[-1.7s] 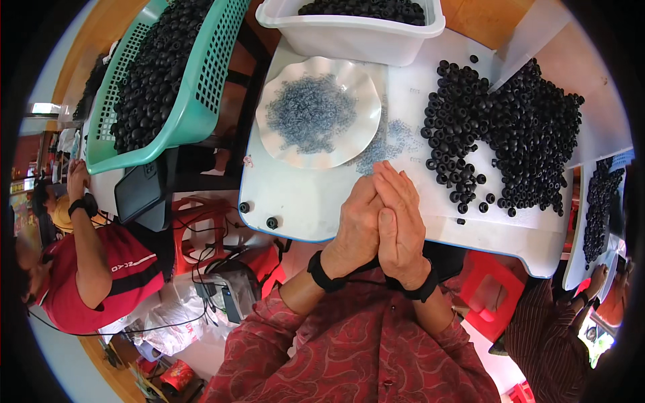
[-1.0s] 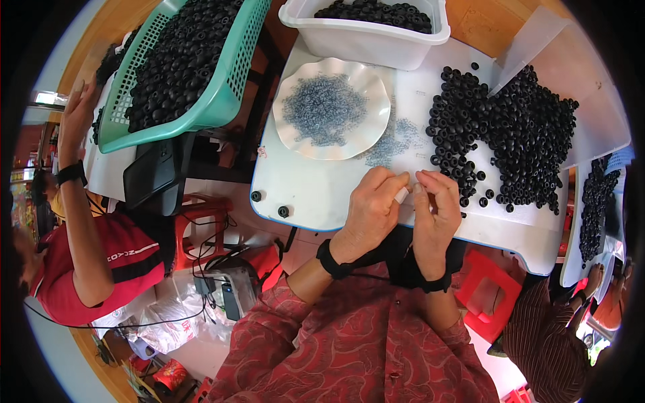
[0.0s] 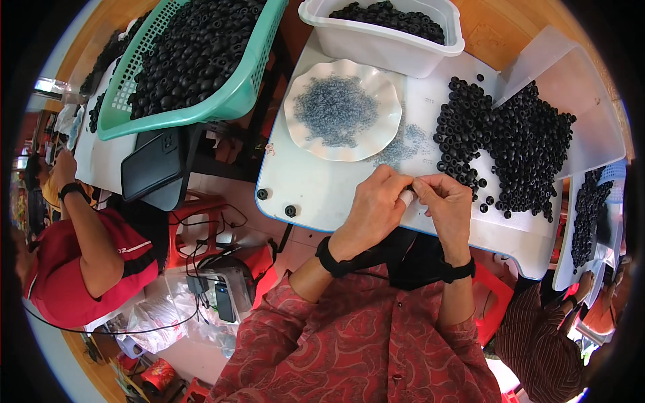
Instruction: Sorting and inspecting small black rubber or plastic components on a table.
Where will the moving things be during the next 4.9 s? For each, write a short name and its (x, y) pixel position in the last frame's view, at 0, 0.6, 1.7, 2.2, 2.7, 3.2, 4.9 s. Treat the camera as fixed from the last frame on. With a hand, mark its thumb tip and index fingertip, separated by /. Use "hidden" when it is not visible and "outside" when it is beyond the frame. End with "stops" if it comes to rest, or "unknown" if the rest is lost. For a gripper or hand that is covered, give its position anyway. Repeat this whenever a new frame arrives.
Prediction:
black round plastic component: (410, 187) hidden hidden (413, 190) (420, 206) hidden hidden
left hand: (403, 193)/(411, 181) (407, 196)/(420, 174) (407, 195)/(423, 174) (409, 200)/(417, 175) (413, 213)/(423, 192) (423, 143)/(431, 131) (455, 217)/(469, 204)
right hand: (417, 183)/(417, 183) (416, 181)/(419, 185) (420, 180)/(422, 186) (427, 196)/(421, 190) (431, 213)/(426, 213) (436, 224)/(431, 226) (458, 232)/(462, 223)

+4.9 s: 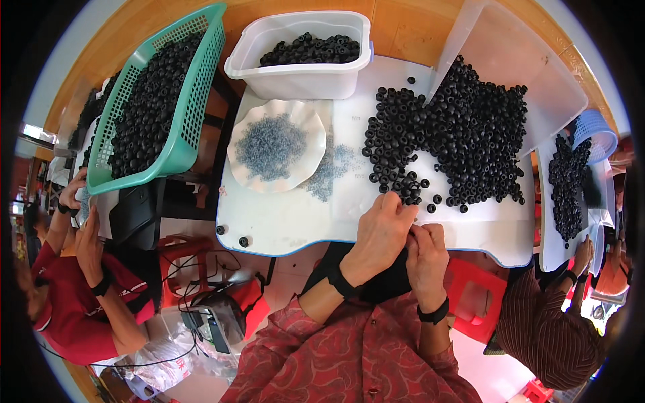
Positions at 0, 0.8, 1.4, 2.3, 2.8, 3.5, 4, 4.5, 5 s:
black round plastic shell: hidden hidden (370, 224) (346, 218) (343, 219) (343, 217) (342, 217) (351, 222) (349, 224)
small black plastic insert: hidden (418, 227) (401, 228) hidden hidden hidden hidden hidden hidden
left hand: (403, 222)/(414, 207) (395, 218)/(403, 202) (362, 225)/(373, 210) (335, 220)/(347, 207) (334, 222)/(343, 207) (334, 223)/(343, 205) (334, 222)/(342, 206) (343, 225)/(351, 211) (339, 226)/(348, 213)
right hand: (412, 237)/(414, 227) (419, 233)/(421, 222) (404, 230)/(400, 223) (372, 190)/(371, 174) (370, 186)/(371, 181) (371, 189)/(370, 183) (360, 221)/(358, 217) (360, 225)/(361, 219) (360, 227)/(359, 222)

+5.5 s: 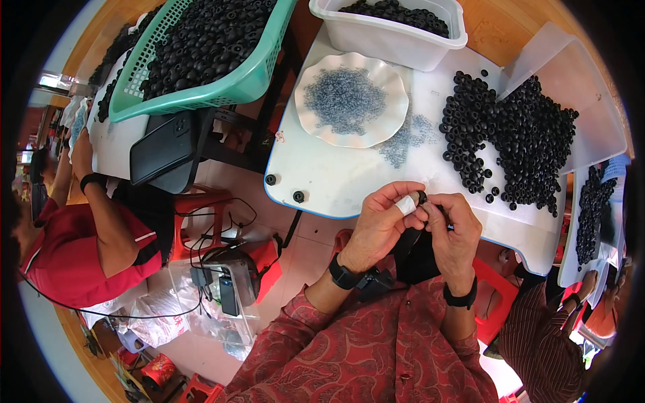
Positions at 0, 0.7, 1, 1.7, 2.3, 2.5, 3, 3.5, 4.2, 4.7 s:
right hand: (430, 206)/(433, 200) (431, 202)/(432, 195) (437, 203)/(431, 190) (433, 202)/(430, 200) (431, 204)/(430, 203) (435, 204)/(429, 198) (450, 216)/(439, 192) (451, 210)/(447, 195) (448, 211)/(448, 199) (437, 213)/(441, 203)

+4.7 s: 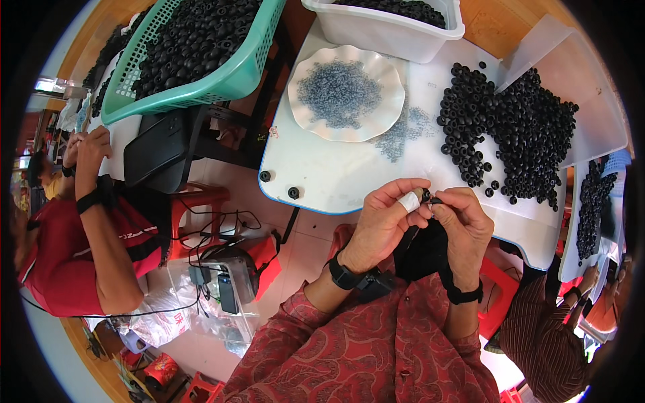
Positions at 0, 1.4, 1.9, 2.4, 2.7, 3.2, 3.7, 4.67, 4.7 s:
left hand: (414, 194)/(425, 182) (417, 200)/(425, 185) (414, 197)/(424, 183) (416, 197)/(425, 183) (417, 198)/(426, 186) (411, 199)/(421, 188) (407, 197)/(419, 185) (400, 177)/(415, 168) (400, 177)/(415, 168)
right hand: (436, 208)/(439, 197) (435, 206)/(439, 196) (435, 206)/(438, 195) (435, 204)/(438, 195) (435, 206)/(437, 196) (425, 206)/(427, 195) (427, 202)/(426, 192) (421, 180)/(423, 175) (421, 180)/(423, 174)

